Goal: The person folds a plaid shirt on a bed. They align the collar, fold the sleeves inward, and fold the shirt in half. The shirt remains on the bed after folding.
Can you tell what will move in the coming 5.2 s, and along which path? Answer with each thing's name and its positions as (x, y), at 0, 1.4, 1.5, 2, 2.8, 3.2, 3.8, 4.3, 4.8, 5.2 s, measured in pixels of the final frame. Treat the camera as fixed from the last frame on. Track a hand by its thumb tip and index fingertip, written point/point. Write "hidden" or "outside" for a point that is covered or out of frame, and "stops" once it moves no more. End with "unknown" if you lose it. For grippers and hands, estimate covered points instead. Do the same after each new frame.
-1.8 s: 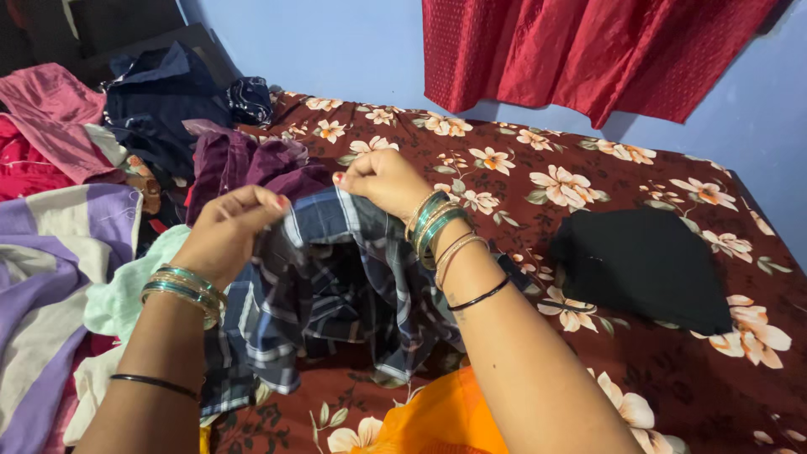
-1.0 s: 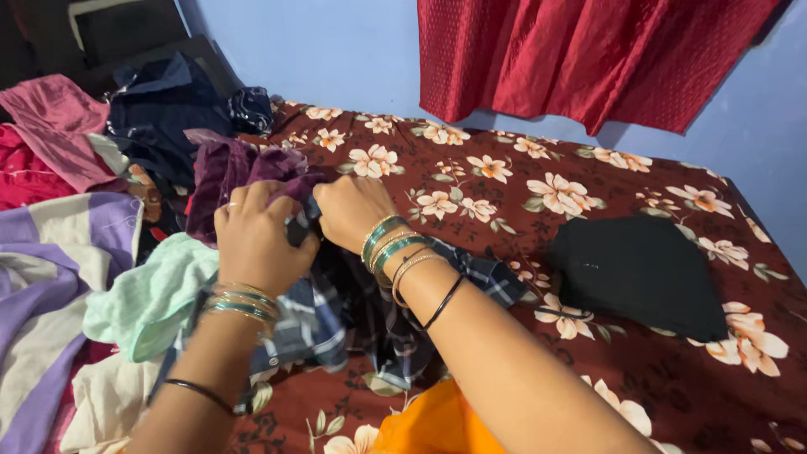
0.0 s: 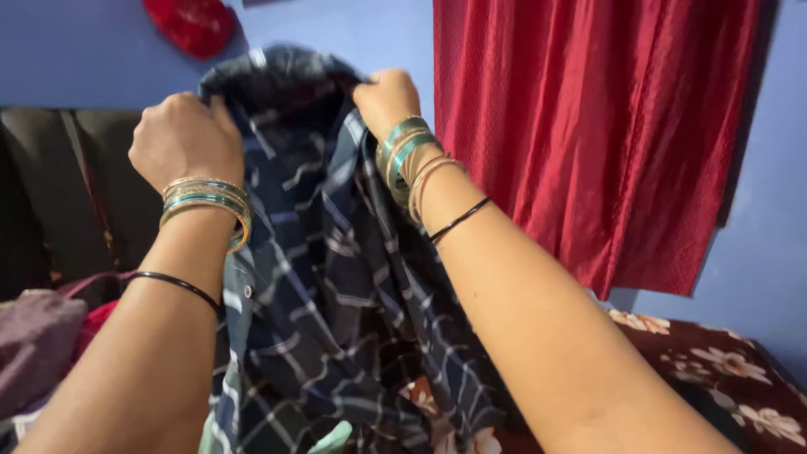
navy and grey plaid shirt: (322, 259) (336, 344) (337, 364) (334, 395) (342, 397) (337, 386) (342, 384) (346, 389) (337, 380) (328, 376)
left hand: (222, 99)/(201, 128) (245, 300)/(221, 311) (268, 320)/(252, 332) (355, 423)/(342, 410) (358, 431)/(354, 433) (345, 402)/(340, 410) (332, 385)/(329, 401) (313, 349)/(312, 360) (310, 347)/(305, 360) (319, 354)/(312, 368)
right hand: (356, 96)/(369, 104) (417, 280)/(433, 279) (396, 308)/(425, 294) (372, 434)/(378, 421) (378, 432)/(390, 434) (357, 411)/(360, 392) (364, 404)/(364, 400) (378, 378)/(389, 378) (353, 394)/(359, 383) (337, 363)/(343, 352)

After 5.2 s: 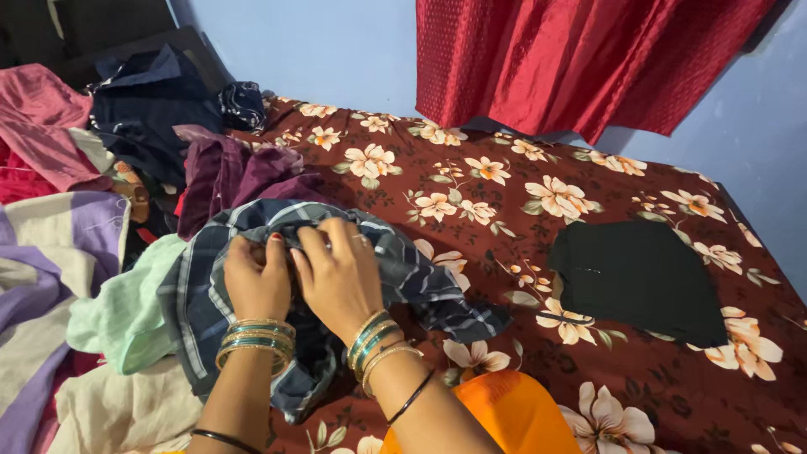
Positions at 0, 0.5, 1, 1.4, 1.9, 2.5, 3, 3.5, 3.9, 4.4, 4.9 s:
navy and grey plaid shirt: (290, 265) (300, 263) (309, 272) (305, 270) (296, 265) (294, 277) stops
left hand: (276, 236)/(269, 251) (283, 240)/(272, 258) (274, 239)/(267, 258) (269, 238)/(261, 259) (278, 277)/(276, 281) (297, 324)/(296, 323) (285, 316)/(289, 325) (292, 313)/(294, 317) (304, 317)/(310, 317) (305, 325)/(302, 308) (314, 316)/(302, 319)
right hand: (299, 254)/(306, 242) (314, 263)/(320, 259) (345, 230)/(346, 230) (331, 267)/(346, 249) (298, 298)/(311, 305) (313, 310)/(326, 310) (294, 335)/(305, 316) (308, 329)/(315, 327) (321, 340)/(322, 320) (331, 318)/(328, 309) (337, 310)/(336, 300)

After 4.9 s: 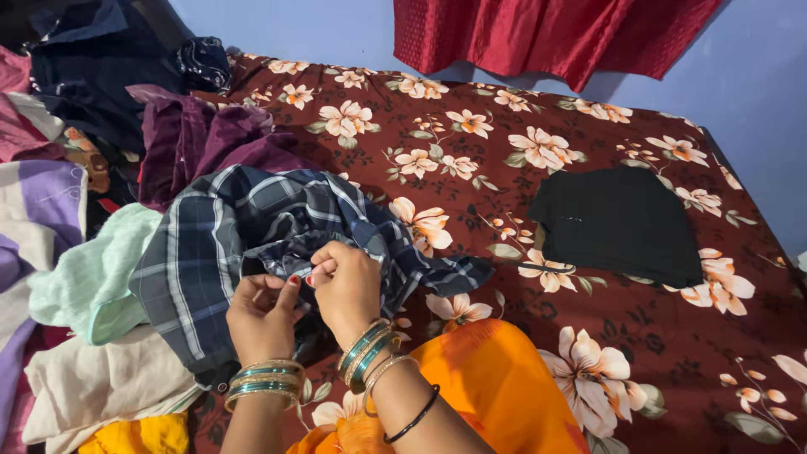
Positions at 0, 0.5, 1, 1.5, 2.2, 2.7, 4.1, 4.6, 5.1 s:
left hand: (293, 279)/(281, 282) (286, 267)/(292, 274) (293, 268)/(299, 287) (289, 259)/(293, 271) (298, 269)/(298, 271) (295, 278)/(297, 282) (291, 271)/(294, 288) (296, 285)/(296, 269) (305, 293)/(304, 279)
right hand: (316, 272)/(315, 262) (301, 268)/(311, 264) (307, 265)/(310, 268) (311, 270)/(309, 271) (312, 260)/(318, 261) (308, 269)/(316, 273) (300, 280)/(302, 268) (307, 271)/(315, 269) (311, 276)/(319, 278)

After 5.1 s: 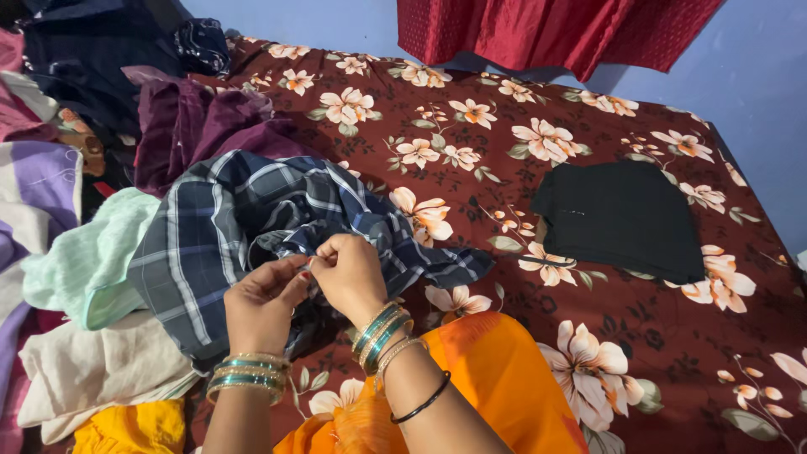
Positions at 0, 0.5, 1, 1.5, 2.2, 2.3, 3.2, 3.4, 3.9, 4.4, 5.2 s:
navy and grey plaid shirt: (271, 230) (281, 239) (281, 234) (280, 231) (275, 231) (275, 231) (278, 227) (279, 228) (300, 231) (300, 228) (276, 221)
left hand: (305, 274)/(304, 261) (288, 231)/(288, 223) (304, 243)/(298, 245) (293, 246)/(289, 242) (289, 243)/(284, 238) (285, 235)/(284, 237) (297, 242)/(289, 246) (292, 223)/(285, 229) (284, 157)/(279, 163) (277, 146)/(273, 149) (305, 202)/(302, 226)
right hand: (312, 258)/(319, 260) (300, 228)/(314, 226) (310, 240)/(319, 235) (309, 233)/(315, 229) (304, 241)/(305, 243) (306, 243)/(308, 244) (316, 242)/(310, 238) (310, 226)/(312, 227) (335, 204)/(338, 174) (344, 172)/(345, 163) (320, 230)/(318, 225)

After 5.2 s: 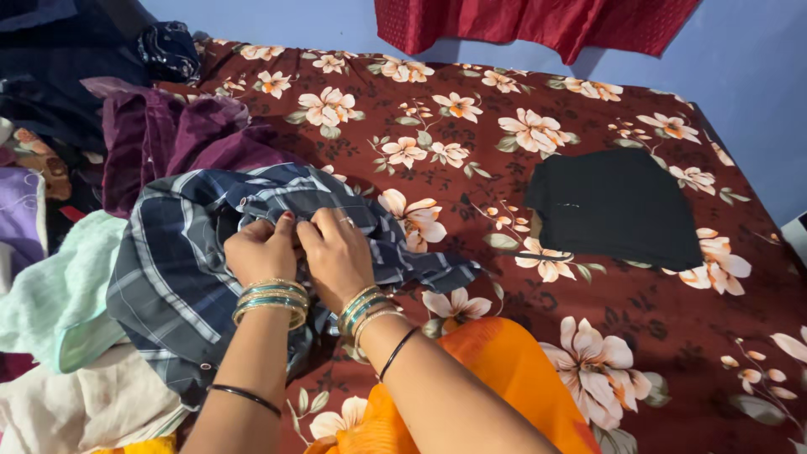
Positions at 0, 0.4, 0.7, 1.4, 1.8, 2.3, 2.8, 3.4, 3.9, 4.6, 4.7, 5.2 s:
navy and grey plaid shirt: (258, 233) (255, 229) (254, 228) (257, 225) (255, 224) (258, 229) (258, 250) (261, 264) (260, 261) (257, 259) (260, 247) (247, 255)
left hand: (288, 210)/(288, 236) (286, 207)/(293, 224) (304, 232)/(301, 222) (308, 228)/(308, 226) (296, 226)/(291, 237) (268, 248)/(263, 243) (279, 267)/(278, 264) (279, 288)/(273, 287) (282, 285)/(277, 280) (273, 278)/(273, 271) (271, 263)/(272, 258) (276, 262)/(270, 264)
right hand: (307, 239)/(304, 235) (322, 241)/(321, 238) (334, 239)/(324, 233) (324, 225)/(325, 218) (321, 215)/(321, 208) (317, 225)/(322, 220) (292, 269)/(303, 270) (294, 283)/(311, 285) (290, 277)/(301, 278) (288, 275)/(296, 272) (283, 265)/(292, 262) (289, 269)/(304, 262)

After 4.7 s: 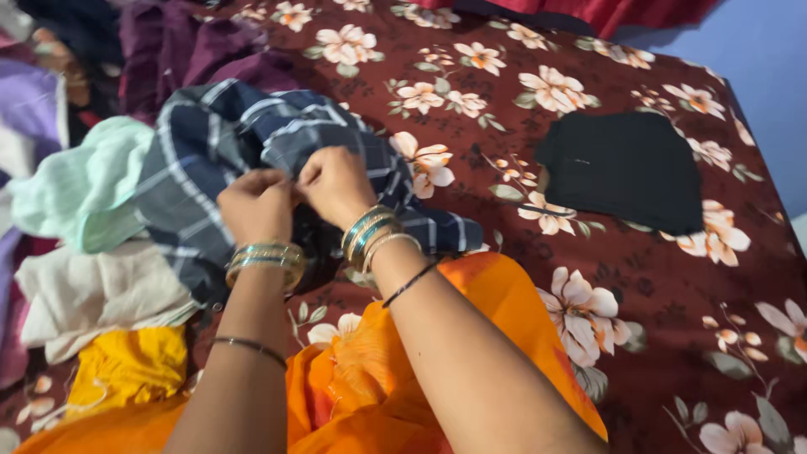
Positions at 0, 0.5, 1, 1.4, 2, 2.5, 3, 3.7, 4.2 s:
navy and grey plaid shirt: (275, 164) (263, 170) (277, 173) (290, 178) (296, 185) (294, 181) (290, 172) (282, 159) (298, 185)
left hand: (284, 180)/(285, 176) (289, 181)/(283, 183) (283, 182)/(276, 184) (287, 188)/(282, 191) (265, 113)/(262, 119) (263, 91)/(264, 96) (306, 189)/(289, 170) (294, 175)/(284, 165) (298, 208)/(295, 197)
right hand: (295, 184)/(304, 182) (301, 188)/(315, 183) (298, 177)/(305, 187) (303, 210)/(315, 196) (338, 153)/(333, 145) (330, 151)/(333, 148) (323, 184)/(328, 181) (316, 182)/(325, 182) (311, 204)/(321, 210)

